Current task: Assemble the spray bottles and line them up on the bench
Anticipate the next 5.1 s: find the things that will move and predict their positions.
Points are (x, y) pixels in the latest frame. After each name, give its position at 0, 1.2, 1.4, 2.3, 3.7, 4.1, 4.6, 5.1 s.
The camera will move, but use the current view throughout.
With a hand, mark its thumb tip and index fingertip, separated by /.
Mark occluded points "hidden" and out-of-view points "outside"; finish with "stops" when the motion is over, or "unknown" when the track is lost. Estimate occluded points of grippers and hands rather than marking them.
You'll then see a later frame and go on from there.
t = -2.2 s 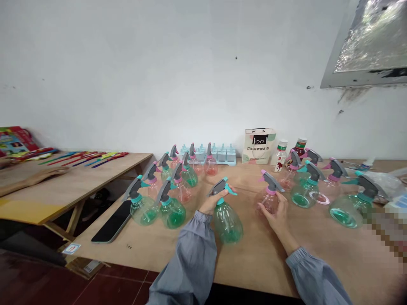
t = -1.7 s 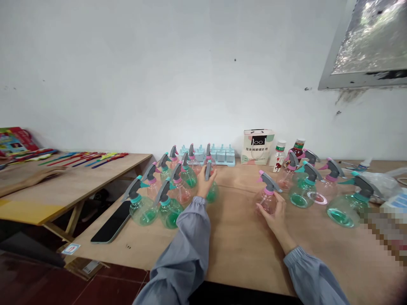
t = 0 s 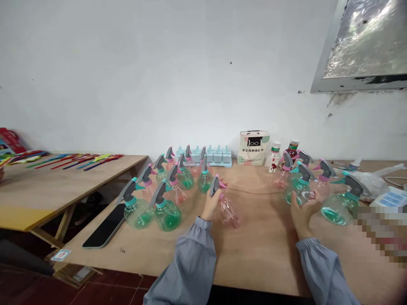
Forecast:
pink spray bottle: (227, 209) (229, 224) (228, 221) (201, 196) stops
green spray bottle with teal trigger: (298, 191) (270, 197) (270, 196) (268, 198) (229, 215) (231, 224) stops
pink spray bottle: (282, 174) (282, 174) (282, 174) (282, 174) (285, 175) (280, 190) (276, 197) (272, 205)
left hand: (225, 189)/(224, 180) (223, 196)/(225, 195) (223, 196)/(225, 194) (210, 179)/(203, 173) (234, 197)/(237, 186) (229, 196)/(232, 197) (226, 194)/(232, 194) (228, 192)/(231, 194)
right hand: (292, 192)/(314, 189) (263, 202)/(281, 192) (263, 202)/(280, 192) (261, 203)/(278, 193) (275, 177)/(293, 175) (271, 195)/(287, 187) unknown

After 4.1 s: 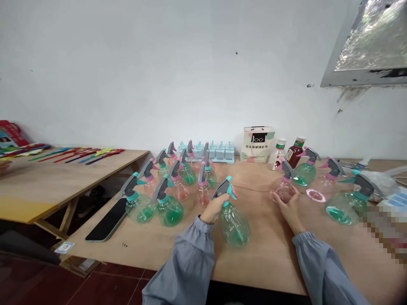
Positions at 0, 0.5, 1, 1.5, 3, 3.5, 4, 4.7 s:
green spray bottle with teal trigger: (233, 223) (231, 222) (232, 222) (201, 226) (199, 218) stops
pink spray bottle: (284, 188) (279, 196) (275, 203) (274, 204) (233, 230) (230, 229) (239, 234) (248, 226)
green spray bottle with teal trigger: (347, 206) (347, 206) (347, 206) (347, 206) hidden (335, 207) (280, 206) (281, 207)
left hand: (232, 194)/(235, 194) (229, 192)/(234, 192) (230, 189)/(234, 192) (208, 198)/(206, 198) (240, 211)/(239, 197) (235, 209)/(235, 193) (239, 205)/(241, 193) (240, 195)/(242, 193)

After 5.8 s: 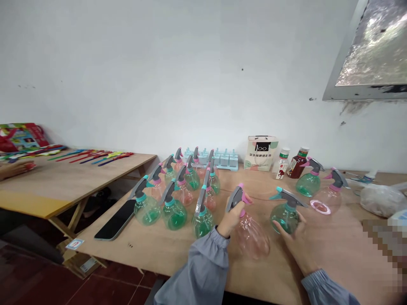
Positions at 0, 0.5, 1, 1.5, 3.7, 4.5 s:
pink spray bottle: (251, 233) (242, 221) (246, 207) (235, 175) (232, 168) (232, 168)
green spray bottle with teal trigger: (285, 217) (285, 218) (285, 217) (284, 218) (257, 235) (255, 240)
pink spray bottle: (327, 197) (327, 197) (327, 197) (327, 197) (289, 211) (286, 212)
left hand: (247, 200)/(248, 202) (249, 200)/(249, 192) (250, 212)/(242, 195) (238, 180)/(229, 172) (253, 199)/(254, 195) (256, 200)/(256, 204)
right hand: (275, 221)/(295, 210) (276, 221)/(295, 210) (276, 222)/(296, 210) (275, 222)/(294, 211) (279, 211)/(295, 202) (278, 213)/(291, 202)

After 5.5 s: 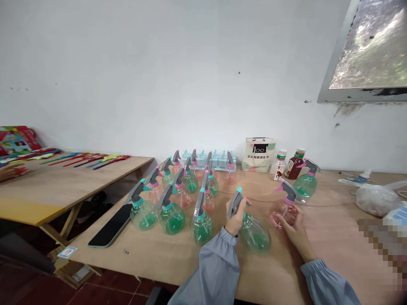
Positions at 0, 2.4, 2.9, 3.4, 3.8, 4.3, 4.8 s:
green spray bottle with teal trigger: (253, 230) (233, 183) stops
pink spray bottle: (284, 213) (252, 224) (249, 238) (250, 243) (249, 239) (247, 237) (240, 214)
green spray bottle with pink trigger: (305, 184) (306, 184) (290, 206) (285, 211) (281, 217) stops
left hand: (246, 197)/(250, 204) (258, 213)/(253, 198) (258, 224)/(262, 207) (254, 209)/(252, 207) (250, 205)/(249, 203) (248, 202)/(245, 206) (246, 196)/(241, 194)
right hand: (277, 214)/(288, 203) (297, 182)/(314, 181) (281, 203)/(301, 202) unknown

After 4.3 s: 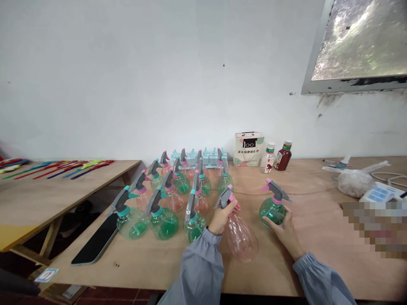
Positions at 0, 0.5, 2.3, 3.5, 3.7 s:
pink spray bottle: (240, 235) (232, 212) (229, 206) stops
green spray bottle with pink trigger: (272, 210) (272, 211) (272, 227) (253, 245) (254, 243)
left hand: (240, 199)/(237, 203) (238, 193)/(233, 191) (239, 203)/(226, 191) (237, 202)/(229, 194) (237, 202)/(229, 194)
right hand: (264, 216)/(280, 205) (265, 218)/(280, 206) (276, 196)/(273, 192) (257, 201)/(255, 200) (262, 198)/(260, 204)

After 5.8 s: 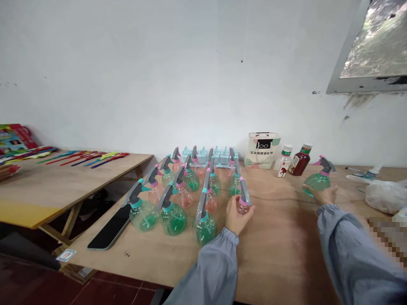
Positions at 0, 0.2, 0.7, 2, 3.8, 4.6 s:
green spray bottle with teal trigger: (235, 183) (235, 183) (235, 183) (239, 192) (243, 194) (245, 196)
pink spray bottle: (241, 208) (246, 208) (257, 216) (254, 235) (353, 218) (339, 196)
left hand: (252, 208)/(242, 198) (255, 212)/(246, 198) (259, 218)/(252, 201) (246, 201)/(233, 187) (249, 202)/(236, 187) (251, 205)/(238, 189)
right hand: (303, 181)/(338, 187) (295, 197)/(323, 195) (251, 200)/(251, 182) (257, 207)/(252, 206) (332, 208)/(367, 206) (322, 200)/(358, 204)

